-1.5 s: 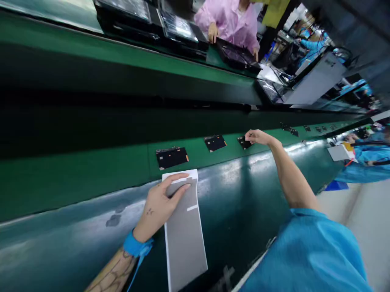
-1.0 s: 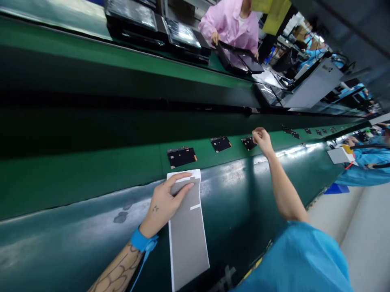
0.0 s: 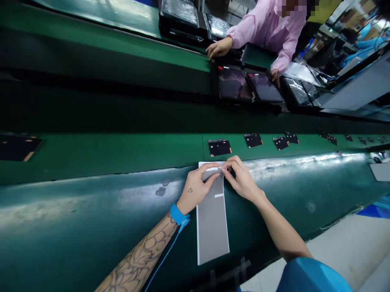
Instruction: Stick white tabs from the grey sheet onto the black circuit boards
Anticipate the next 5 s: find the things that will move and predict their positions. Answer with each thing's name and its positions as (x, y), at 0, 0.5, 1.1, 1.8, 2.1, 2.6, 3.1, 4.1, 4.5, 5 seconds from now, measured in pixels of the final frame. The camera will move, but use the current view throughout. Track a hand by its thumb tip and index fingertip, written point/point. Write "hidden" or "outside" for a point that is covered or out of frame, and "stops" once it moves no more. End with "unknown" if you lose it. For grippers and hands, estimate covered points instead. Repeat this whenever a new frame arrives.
grey sheet of tabs: (212, 213) (212, 215) (212, 213) (211, 215) (211, 214) (211, 215) (211, 214) (222, 210) (221, 212) (219, 214)
left hand: (217, 173)/(220, 167) (217, 174)/(217, 169) (217, 173)/(218, 168) (218, 174)/(221, 167) (218, 174)/(221, 166) (217, 174)/(217, 168) (214, 175)/(212, 170) (219, 176)/(219, 168) stops
right hand: (224, 172)/(222, 172) (260, 135)/(263, 136) (260, 134)/(263, 133) (222, 172)/(219, 170) (223, 172)/(219, 170) (234, 163)/(233, 163) (269, 139)/(272, 139) (226, 172)/(229, 167) (221, 172)/(216, 170) (218, 173)/(215, 174)

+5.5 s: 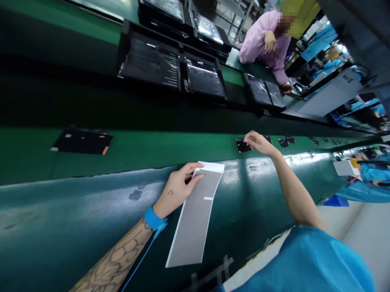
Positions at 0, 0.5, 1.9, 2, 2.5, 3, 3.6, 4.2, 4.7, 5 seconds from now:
grey sheet of tabs: (195, 215) (195, 213) (196, 212) (194, 214) (196, 211) (195, 212) (197, 206) (139, 225) stops
left hand: (203, 175)/(203, 168) (201, 174)/(201, 169) (201, 174)/(202, 167) (201, 174)/(201, 167) (199, 174)/(197, 167) (199, 175)/(198, 169) (196, 169)/(199, 164) (151, 175)/(154, 163) stops
right hand: (245, 141)/(246, 141) (246, 143)/(247, 144) (221, 157)/(221, 158) (244, 142)/(245, 142) (257, 142)/(260, 143) (259, 141)/(262, 141) (264, 134)/(263, 135) (163, 171)/(164, 164) (168, 172)/(164, 170) (168, 172)/(162, 171)

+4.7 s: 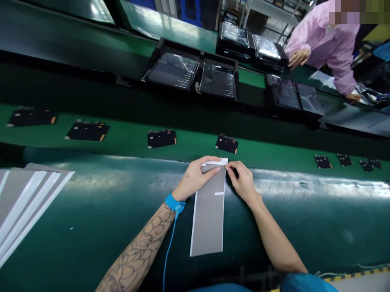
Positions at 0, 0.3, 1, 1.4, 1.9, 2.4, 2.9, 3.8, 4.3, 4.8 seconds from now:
grey sheet of tabs: (209, 208) (209, 208) (220, 203) (222, 210) (223, 212) (221, 215) (221, 214) (218, 212) stops
left hand: (220, 167)/(221, 162) (221, 168)/(221, 161) (217, 169)/(215, 155) (222, 178)/(227, 171) (223, 179)/(227, 173) (225, 178)/(222, 173) (227, 178)/(225, 173) (228, 177)/(225, 172) (225, 175)/(223, 170) (225, 174)/(221, 171)
right hand: (228, 170)/(225, 168) (229, 170)/(225, 168) (226, 176)/(229, 166) (228, 178)/(226, 172) (231, 176)/(227, 175) (257, 147)/(256, 149) (257, 144)/(257, 146) (252, 155)/(251, 154) (239, 176)/(235, 174) (240, 174)/(238, 175)

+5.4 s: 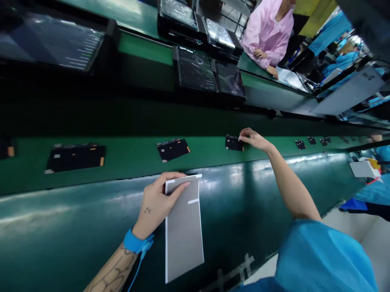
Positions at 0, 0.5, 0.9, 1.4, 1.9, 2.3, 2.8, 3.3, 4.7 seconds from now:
right hand: (239, 137)/(240, 139) (236, 140)/(237, 141) (238, 138)/(240, 138) (199, 177)/(194, 177) (203, 172)/(201, 173) (204, 138)/(209, 143) (207, 138)/(210, 141) (202, 159)/(202, 159) (220, 142)/(221, 145)

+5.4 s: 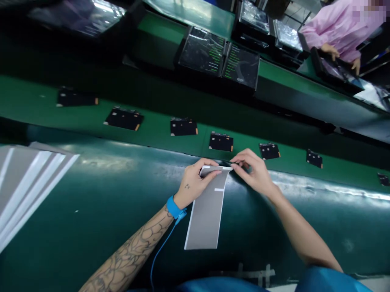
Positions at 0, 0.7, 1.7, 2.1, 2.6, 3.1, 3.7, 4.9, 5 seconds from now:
right hand: (234, 166)/(232, 162) (226, 161)/(225, 161) (242, 141)/(244, 143) (242, 146)/(241, 145) (218, 167)/(217, 168) (225, 164)/(225, 165) (254, 146)/(253, 148) (273, 158)/(267, 146) (274, 159)/(267, 146)

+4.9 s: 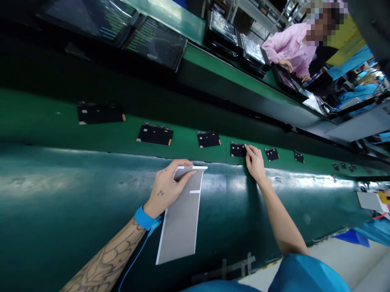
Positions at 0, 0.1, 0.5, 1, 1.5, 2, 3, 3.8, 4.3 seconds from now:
small white tab: hidden hidden hidden hidden hidden hidden hidden (213, 150) (242, 141)
right hand: (249, 154)/(243, 144) (250, 155)/(243, 144) (225, 160)/(220, 154) (197, 168)/(195, 169) (210, 157)/(209, 160) (232, 135)/(232, 137) (200, 169)/(197, 166) (214, 151)/(216, 153) (243, 142)/(244, 142)

